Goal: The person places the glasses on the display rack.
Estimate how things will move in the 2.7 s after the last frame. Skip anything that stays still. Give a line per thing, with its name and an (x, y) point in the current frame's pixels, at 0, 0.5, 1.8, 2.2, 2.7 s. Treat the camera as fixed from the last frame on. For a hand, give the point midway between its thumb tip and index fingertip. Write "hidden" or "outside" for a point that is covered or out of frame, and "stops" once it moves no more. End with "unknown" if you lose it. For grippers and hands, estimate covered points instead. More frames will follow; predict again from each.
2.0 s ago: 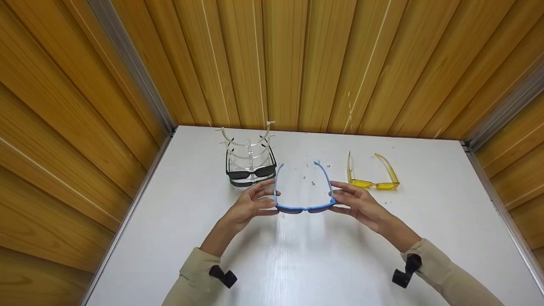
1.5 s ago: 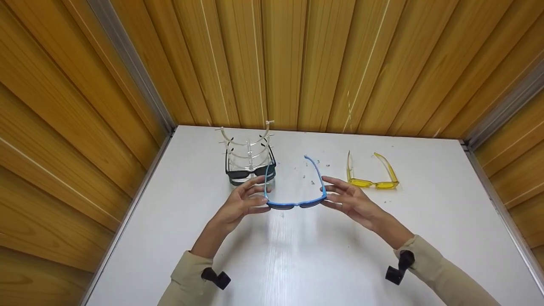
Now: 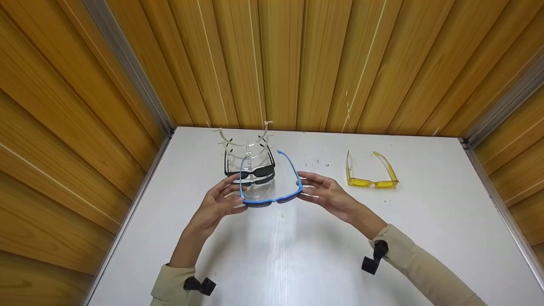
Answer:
blue sunglasses: (274, 201) (267, 199) (254, 175) (250, 171) (251, 162)
left hand: (245, 189) (239, 189) (228, 168) (226, 164) (226, 158)
right hand: (304, 185) (299, 183) (285, 161) (282, 156) (281, 151)

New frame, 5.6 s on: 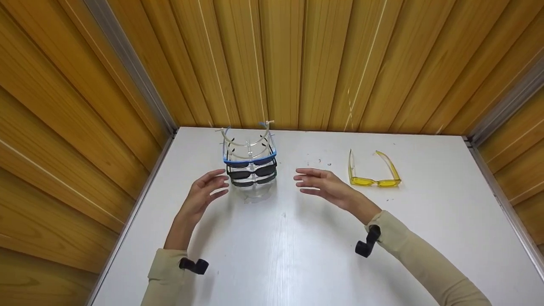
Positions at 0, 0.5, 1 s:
left hand: (228, 178) (242, 185) (259, 192)
right hand: (304, 179) (323, 185) (338, 189)

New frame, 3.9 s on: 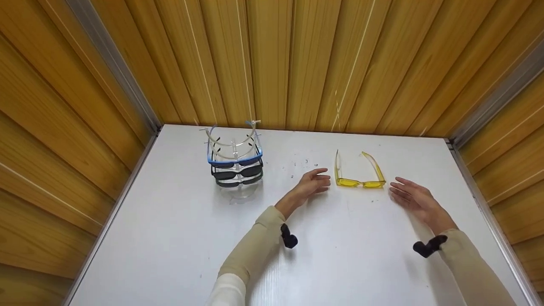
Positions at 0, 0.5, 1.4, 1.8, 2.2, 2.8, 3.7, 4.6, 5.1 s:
yellow glasses: (360, 184) (360, 184) (362, 188) (363, 190) (361, 192) (356, 199) (341, 205) (326, 212) (324, 213)
left hand: (333, 179) (340, 174) (343, 177) (344, 178) (341, 179) (335, 184) (318, 191) (303, 198) (300, 198)
right hand: (400, 184) (398, 179) (391, 180) (391, 182) (391, 186) (386, 195) (370, 197) (356, 204) (355, 204)

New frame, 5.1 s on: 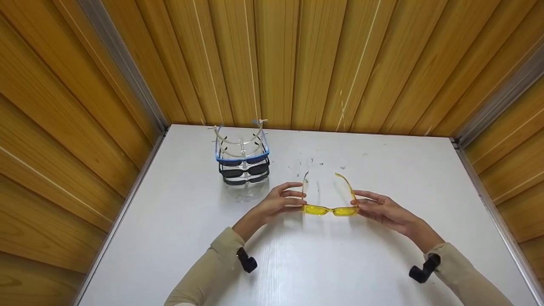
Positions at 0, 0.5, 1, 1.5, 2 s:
yellow glasses: (330, 210) (329, 204) (323, 198) (319, 192) (319, 189)
left hand: (306, 196) (305, 189) (298, 184) (293, 180) (291, 176)
right hand: (361, 201) (362, 196) (358, 190) (353, 184) (353, 182)

